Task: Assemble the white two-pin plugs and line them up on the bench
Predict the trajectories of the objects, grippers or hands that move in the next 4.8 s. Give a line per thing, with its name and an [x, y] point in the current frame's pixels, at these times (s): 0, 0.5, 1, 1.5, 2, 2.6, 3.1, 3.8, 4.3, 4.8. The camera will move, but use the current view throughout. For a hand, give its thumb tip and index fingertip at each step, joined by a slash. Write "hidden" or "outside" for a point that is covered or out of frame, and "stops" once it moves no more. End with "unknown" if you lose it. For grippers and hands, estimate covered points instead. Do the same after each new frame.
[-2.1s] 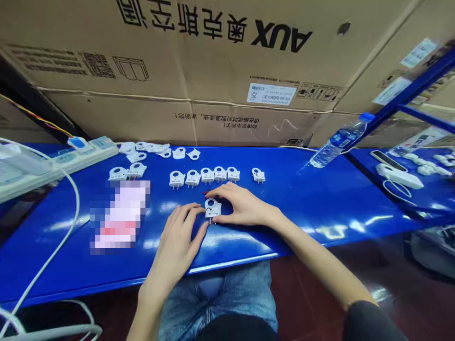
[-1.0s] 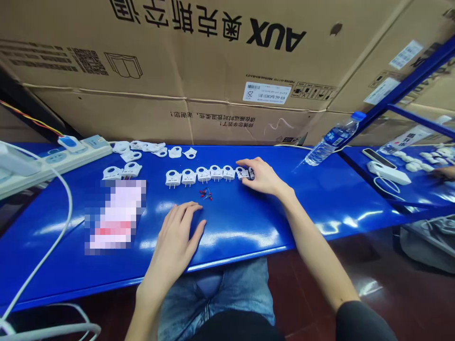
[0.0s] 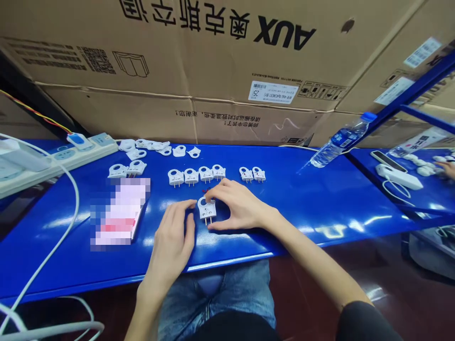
white two-pin plug: [207, 207] [209, 213] [212, 213] [211, 215] [211, 212] [215, 201] [234, 173] stops
white two-pin plug: [219, 171] [219, 171] [219, 171] [219, 171] [219, 171] [219, 171] [219, 171] [219, 172] [200, 195] [200, 206]
left hand: [193, 214]/[199, 204] [201, 217]/[203, 213] [202, 218]/[204, 210] [203, 217]/[203, 213] [204, 217]/[204, 215] [200, 217]/[204, 213] [202, 218]/[204, 213] [202, 218]/[205, 212] [190, 214]/[195, 203] [196, 214]/[199, 209]
right hand: [208, 230]/[206, 204] [218, 195]/[211, 191] [216, 194]/[215, 195] [208, 212]/[208, 212] [208, 218]/[205, 200] [218, 210]/[210, 195] [234, 179]/[232, 167] [220, 182]/[217, 164] [204, 211]/[200, 194] [212, 195]/[211, 187]

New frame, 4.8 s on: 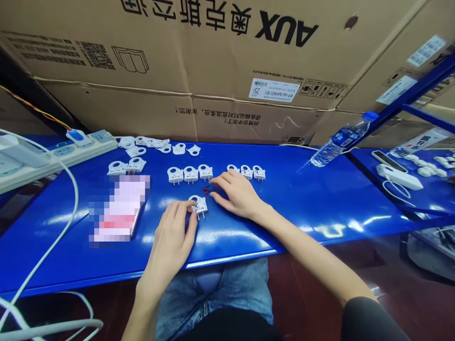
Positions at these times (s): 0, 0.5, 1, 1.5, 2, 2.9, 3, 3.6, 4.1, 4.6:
white two-pin plug: [198, 204] [206, 206] [207, 206] [209, 206] [211, 210] [212, 208] [211, 207] [219, 174] stops
left hand: [195, 212]/[198, 207] [201, 216]/[201, 209] [203, 215]/[197, 203] stops
right hand: [211, 193]/[210, 185] [213, 195]/[212, 191] [212, 194]/[208, 190] [215, 189]/[212, 191] [210, 205]/[205, 206] [210, 225]/[203, 196] [211, 219]/[203, 196] [221, 181]/[218, 164] [219, 176]/[214, 162] [204, 184]/[202, 166]

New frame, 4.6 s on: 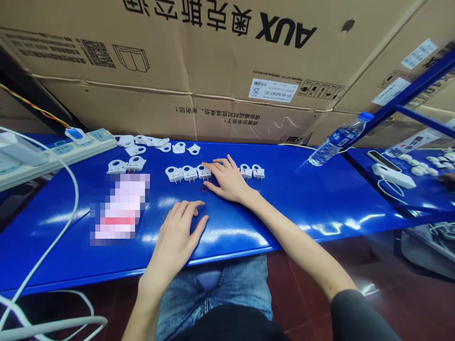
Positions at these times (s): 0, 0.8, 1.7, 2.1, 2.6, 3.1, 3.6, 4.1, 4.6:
white two-pin plug: [204, 171] [206, 186] [213, 196] [211, 196] [209, 195] [209, 194] [211, 195] stops
left hand: [207, 215]/[205, 206] [201, 211]/[196, 194] [205, 213]/[203, 202] [205, 213]/[204, 202] [205, 214]/[208, 199] [205, 214]/[209, 199] [205, 215]/[210, 199] [205, 216]/[207, 202] [206, 215]/[208, 204]
right hand: [204, 183]/[202, 165] [208, 200]/[203, 181] [218, 210]/[220, 195] [220, 208]/[222, 201] [217, 210]/[222, 208] [218, 206]/[220, 208] [213, 190]/[210, 191] [209, 193]/[209, 194] [214, 188]/[209, 187]

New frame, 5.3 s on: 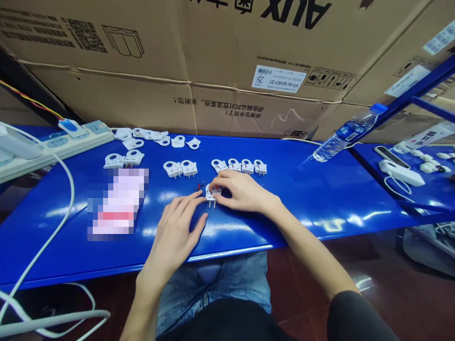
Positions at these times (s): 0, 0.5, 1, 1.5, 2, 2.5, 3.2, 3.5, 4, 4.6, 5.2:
white two-pin plug: [212, 193] [213, 192] [208, 173] [205, 165] stops
white two-pin plug: [189, 168] [189, 168] [189, 168] [189, 168] [189, 168] [191, 165] [208, 197] stops
right hand: [214, 194]/[212, 192] [212, 201]/[207, 186] [211, 180]/[203, 165] [205, 170]/[201, 161] [200, 173]/[193, 155] [198, 173]/[188, 157] [214, 202]/[203, 182] [208, 183]/[198, 177] [206, 184]/[204, 185] [204, 188]/[204, 189] [202, 190]/[207, 191]

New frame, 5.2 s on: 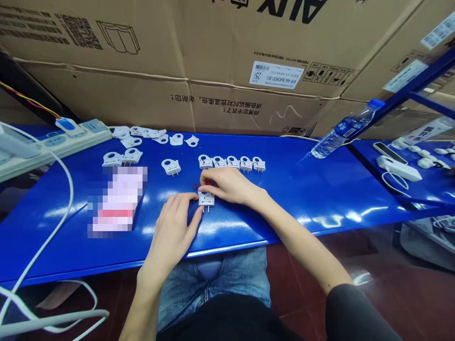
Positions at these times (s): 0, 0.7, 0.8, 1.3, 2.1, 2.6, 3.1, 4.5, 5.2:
white two-pin plug: [206, 197] [207, 197] [207, 197] [206, 197] [207, 198] [205, 197] [192, 165] stops
white two-pin plug: [171, 167] [171, 167] [171, 167] [171, 167] [171, 167] [171, 167] [171, 167] [178, 166] [204, 192]
left hand: [204, 207]/[201, 199] [203, 207]/[201, 199] [203, 207]/[201, 199] [203, 206]/[199, 199] [203, 206]/[199, 197] [201, 207]/[198, 198] [198, 207]/[196, 194] [191, 205]/[190, 199] [197, 207]/[197, 198]
right hand: [201, 187]/[205, 188] [204, 180]/[201, 181] [203, 181]/[201, 183] [204, 193]/[202, 195] [203, 195]/[203, 196] [206, 207]/[196, 191] [194, 173]/[186, 158] [184, 173]/[173, 160] [209, 198]/[197, 181]

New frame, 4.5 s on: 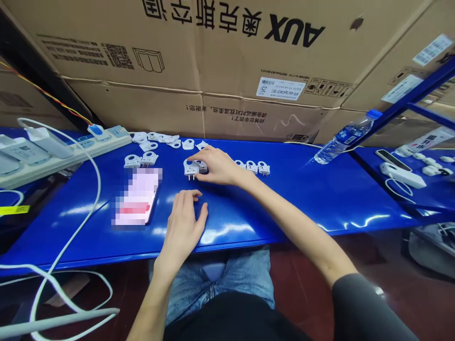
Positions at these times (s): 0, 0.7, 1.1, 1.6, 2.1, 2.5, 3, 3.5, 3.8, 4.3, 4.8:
white two-pin plug: [191, 168] [214, 191] [213, 195] [214, 195] [214, 195] [214, 195] [214, 196] [214, 195] [214, 194] [185, 185] [184, 182]
left hand: [203, 202]/[202, 197] [208, 204]/[208, 197] [209, 204]/[208, 199] [209, 203]/[209, 200] [210, 203]/[208, 200] [209, 203]/[206, 199] [210, 203]/[208, 199] [208, 202]/[208, 201] [212, 204]/[216, 195] [199, 199]/[193, 183] [206, 201]/[198, 183]
right hand: [197, 174]/[187, 162] [219, 197]/[209, 181] [203, 187]/[202, 186] [207, 184]/[205, 187] [213, 190]/[212, 194] [211, 193]/[210, 192] [212, 190]/[212, 192] [212, 188]/[212, 189] [218, 178]/[215, 177] [222, 173]/[220, 173] [220, 176]/[217, 175]

